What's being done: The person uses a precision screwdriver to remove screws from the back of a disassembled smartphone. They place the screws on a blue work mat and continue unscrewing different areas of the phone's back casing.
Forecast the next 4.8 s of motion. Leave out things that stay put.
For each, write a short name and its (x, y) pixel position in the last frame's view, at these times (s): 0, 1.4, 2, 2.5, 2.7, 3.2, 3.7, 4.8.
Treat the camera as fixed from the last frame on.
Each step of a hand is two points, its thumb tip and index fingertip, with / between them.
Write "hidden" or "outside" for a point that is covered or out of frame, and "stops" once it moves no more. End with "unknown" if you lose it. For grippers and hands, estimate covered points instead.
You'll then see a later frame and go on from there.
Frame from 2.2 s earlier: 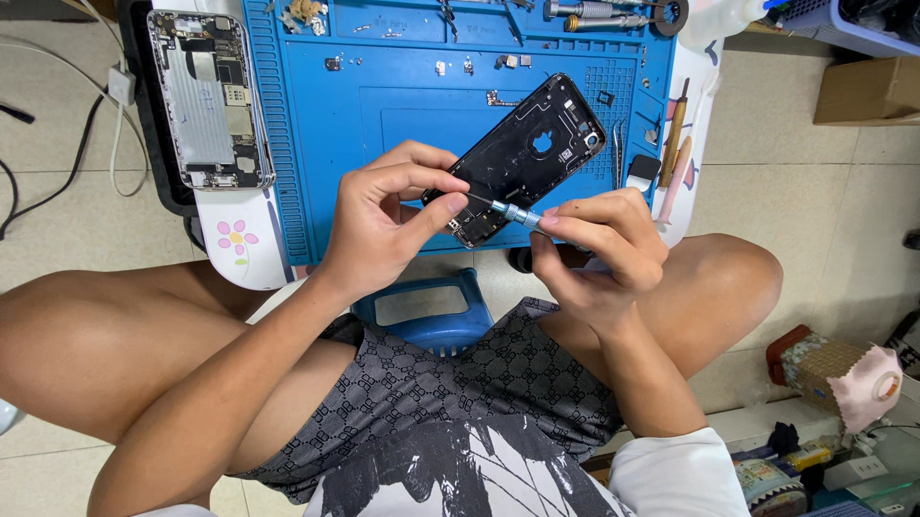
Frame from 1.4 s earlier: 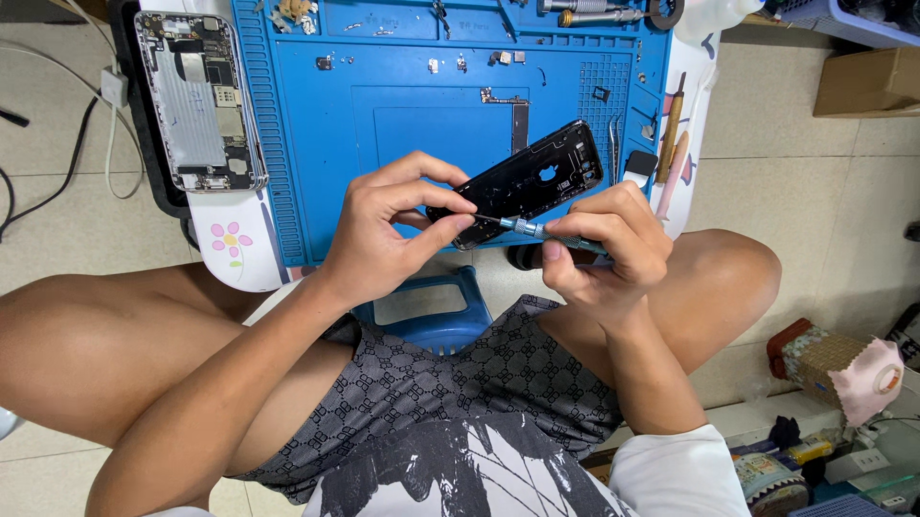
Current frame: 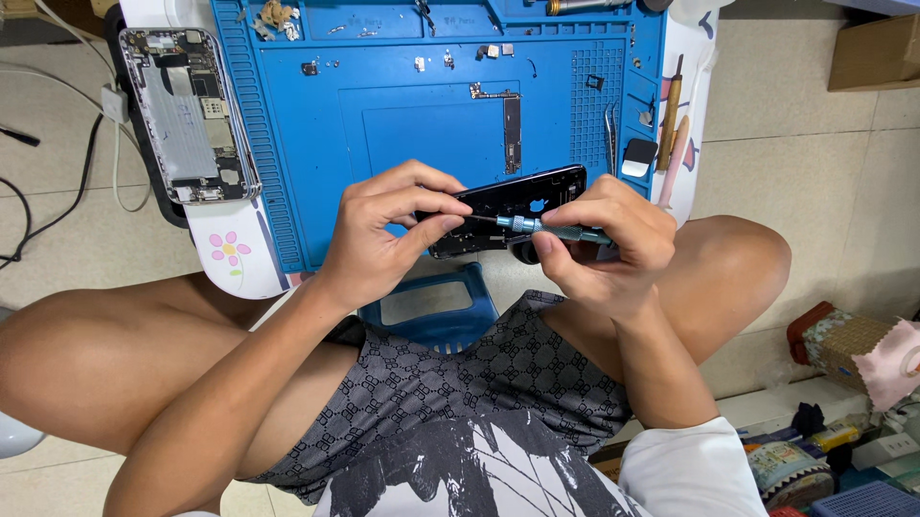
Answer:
black phone back casing: (503, 208) (502, 208) (499, 198) (476, 145) (472, 129) (482, 131) (484, 134) (500, 158)
light blue precision screwdriver: (540, 227) (532, 226) (532, 218) (509, 209) (495, 209) (490, 211) (488, 211) (522, 208)
left hand: (459, 210)/(466, 210) (456, 207)/(464, 206) (452, 203)/(462, 184) (437, 190)/(420, 132) (441, 192)/(423, 132) (445, 199)/(426, 135) (448, 203)/(429, 138) (448, 209)/(454, 190)
right hand: (532, 224)/(539, 217) (533, 224)/(532, 214) (530, 219)/(539, 210) (512, 214)/(517, 209) (500, 217)/(502, 209) (496, 217)/(496, 210) (491, 218)/(492, 208) (533, 203)/(528, 199)

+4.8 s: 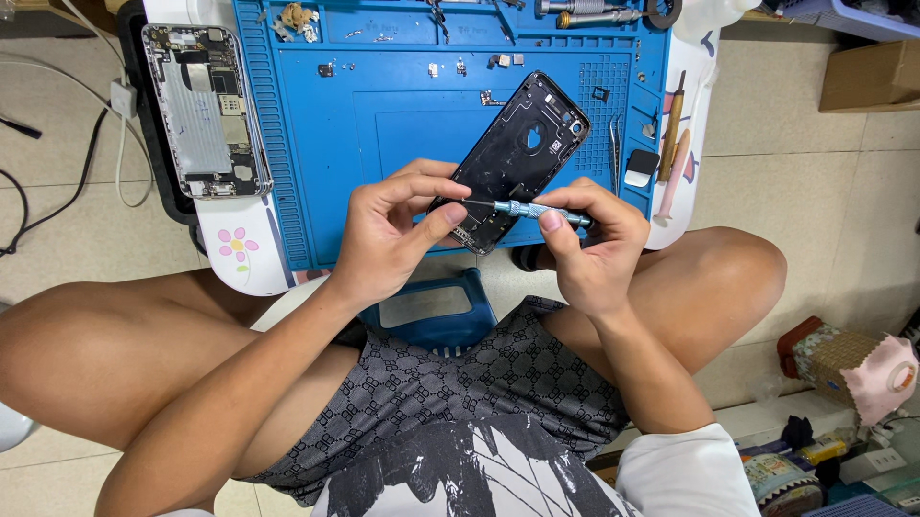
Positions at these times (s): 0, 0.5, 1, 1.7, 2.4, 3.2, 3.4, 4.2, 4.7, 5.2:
black phone back casing: (512, 162) (508, 162) (502, 160) (493, 158) (493, 145) stops
light blue precision screwdriver: (532, 211) (530, 212) (527, 213) (522, 212) (513, 208) (502, 211) stops
left hand: (459, 211)/(465, 193) (457, 208)/(460, 201) (455, 205)/(456, 197) (447, 198)/(448, 193) (455, 200)/(433, 134) (461, 208)/(441, 137) stops
right hand: (543, 207)/(537, 203) (539, 207)/(534, 203) (532, 211)/(531, 207) (523, 216)/(536, 206) (519, 208)/(527, 198) (509, 213)/(511, 204) stops

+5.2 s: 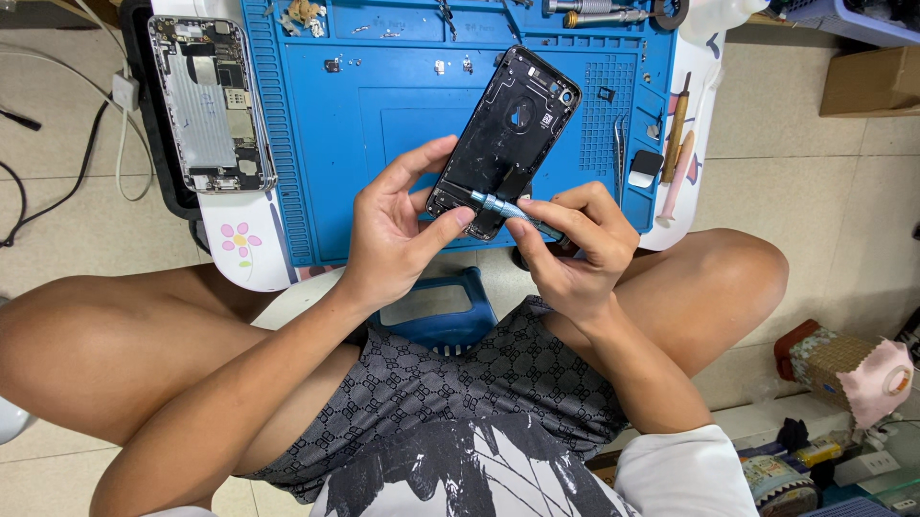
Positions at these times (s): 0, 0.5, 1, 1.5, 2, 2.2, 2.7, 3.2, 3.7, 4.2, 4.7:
black phone back casing: (502, 142) (502, 141) (495, 136) (499, 144) (498, 148) (504, 153) (510, 162) (507, 170) (510, 183) stops
light blue precision screwdriver: (507, 210) (508, 208) (517, 207) (526, 209) (539, 212) (539, 216) (540, 221) (544, 224) stops
left hand: (469, 209)/(449, 139) (469, 208)/(450, 138) (458, 202)/(438, 144) (454, 196)/(460, 185) (450, 194)/(454, 189) (456, 203)/(458, 198) (461, 214)/(465, 208) (468, 220)/(471, 213) (473, 225)/(477, 219) (474, 227)/(479, 221) (475, 228)/(482, 212)
right hand: (514, 214)/(520, 203) (514, 212)/(521, 201) (525, 211)/(531, 201) (529, 212)/(539, 199) (542, 216)/(551, 205) (546, 217)/(552, 206) (546, 223)/(549, 211) (545, 225)/(548, 218) (557, 217)/(553, 205) (546, 224)/(548, 220) (551, 220)/(552, 214)

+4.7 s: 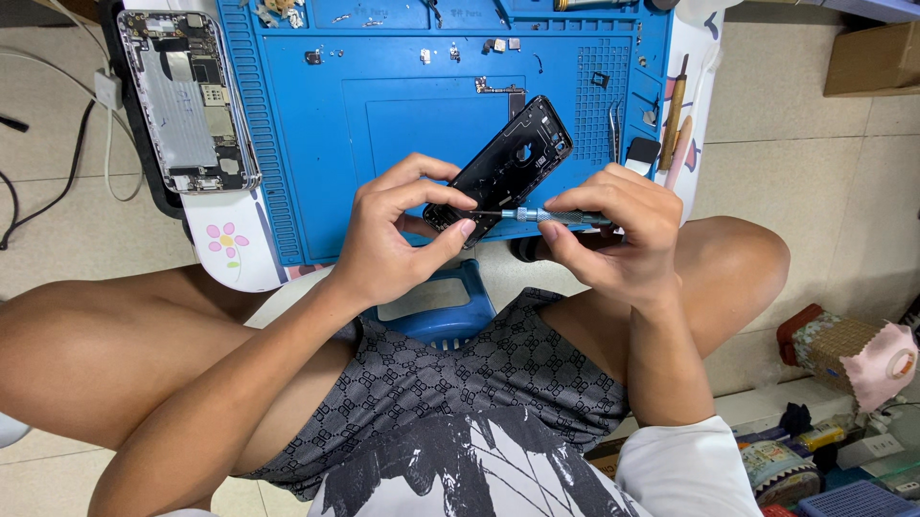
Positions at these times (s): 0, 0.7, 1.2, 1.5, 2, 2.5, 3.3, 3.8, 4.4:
black phone back casing: (497, 172) (483, 122) (494, 132) (494, 134) (496, 135) (496, 136) stops
light blue precision screwdriver: (540, 215) (508, 204) (495, 212) (494, 211) (494, 211) (493, 212) (522, 209) (522, 207) (507, 210)
left hand: (464, 223)/(471, 206) (442, 192)/(424, 126) (456, 201)/(438, 132) (457, 202)/(440, 133) (456, 205)/(442, 136) (456, 205)/(442, 137) (454, 205)/(456, 173) (450, 203)/(454, 182) (453, 202)/(433, 134)
right hand: (541, 213)/(542, 207) (514, 211)/(519, 205) (504, 219)/(505, 212) (505, 218)/(503, 211) (503, 220)/(503, 210) (501, 219)/(502, 211) (534, 208)/(531, 205) (533, 204)/(532, 204) (513, 214)/(516, 205)

